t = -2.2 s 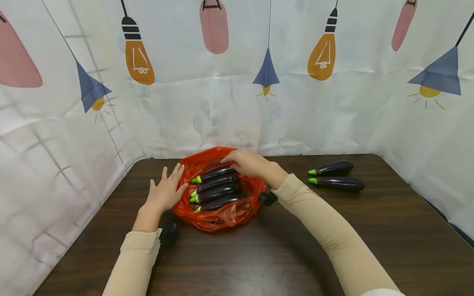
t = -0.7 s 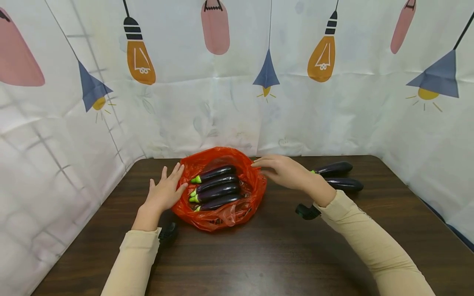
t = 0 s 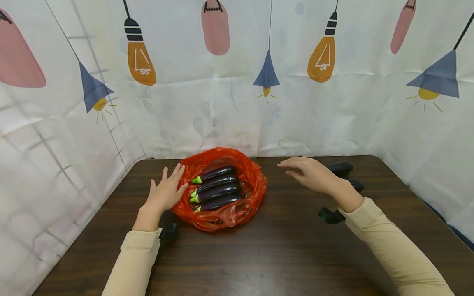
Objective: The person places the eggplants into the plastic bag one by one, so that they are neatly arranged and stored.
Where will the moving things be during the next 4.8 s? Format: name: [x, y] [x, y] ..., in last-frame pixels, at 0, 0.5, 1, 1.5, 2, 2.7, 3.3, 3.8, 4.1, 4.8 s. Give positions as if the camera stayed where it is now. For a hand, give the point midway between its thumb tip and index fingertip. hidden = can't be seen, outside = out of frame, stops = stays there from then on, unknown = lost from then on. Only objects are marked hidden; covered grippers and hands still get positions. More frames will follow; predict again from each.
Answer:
right hand: [276, 172] [295, 171] [311, 174] [321, 177] [326, 182] [330, 184] [333, 185] [335, 185] [335, 185] [329, 183]

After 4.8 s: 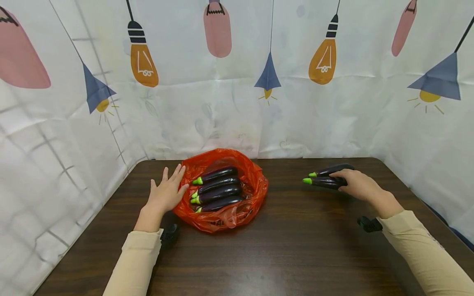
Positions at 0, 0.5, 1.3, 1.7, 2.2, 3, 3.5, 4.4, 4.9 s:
dark purple eggplant with green stem: [331, 183] [323, 179] [300, 174] [290, 173] [277, 169] [248, 165] [229, 168] [215, 175] [213, 173]
right hand: [330, 184] [322, 181] [300, 176] [290, 174] [276, 170] [248, 166] [230, 169] [214, 173] [213, 169]

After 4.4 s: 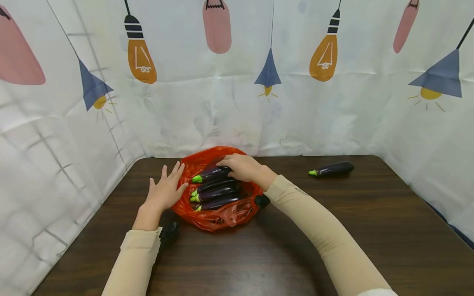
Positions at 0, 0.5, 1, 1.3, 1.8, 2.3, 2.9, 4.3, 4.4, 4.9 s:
right hand: [214, 172] [212, 168] [209, 162] [207, 162] [209, 160] [210, 159] [211, 161] [211, 163] [211, 162] [216, 157]

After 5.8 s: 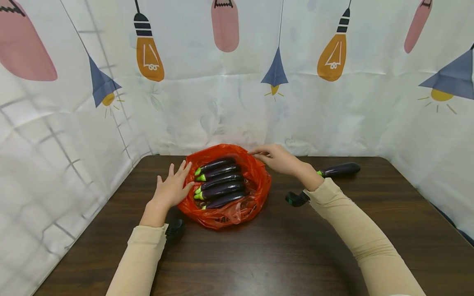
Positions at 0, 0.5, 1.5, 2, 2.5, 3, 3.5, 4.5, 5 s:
right hand: [245, 156] [260, 158] [296, 164] [313, 165] [326, 166] [335, 167] [339, 168] stops

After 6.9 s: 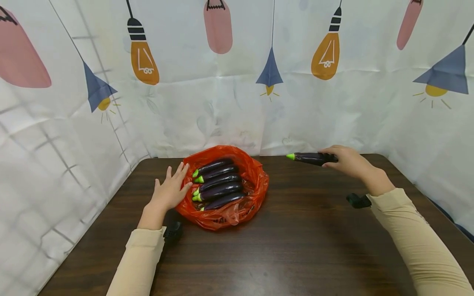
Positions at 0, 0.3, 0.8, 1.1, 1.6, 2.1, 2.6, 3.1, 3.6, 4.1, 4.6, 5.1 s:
dark purple eggplant with green stem: [315, 159] [308, 157] [292, 156] [279, 156] [256, 158] [238, 159] [226, 161] [217, 170] stops
right hand: [316, 160] [309, 158] [293, 157] [281, 156] [258, 158] [239, 158] [227, 160] [219, 169] [217, 170] stops

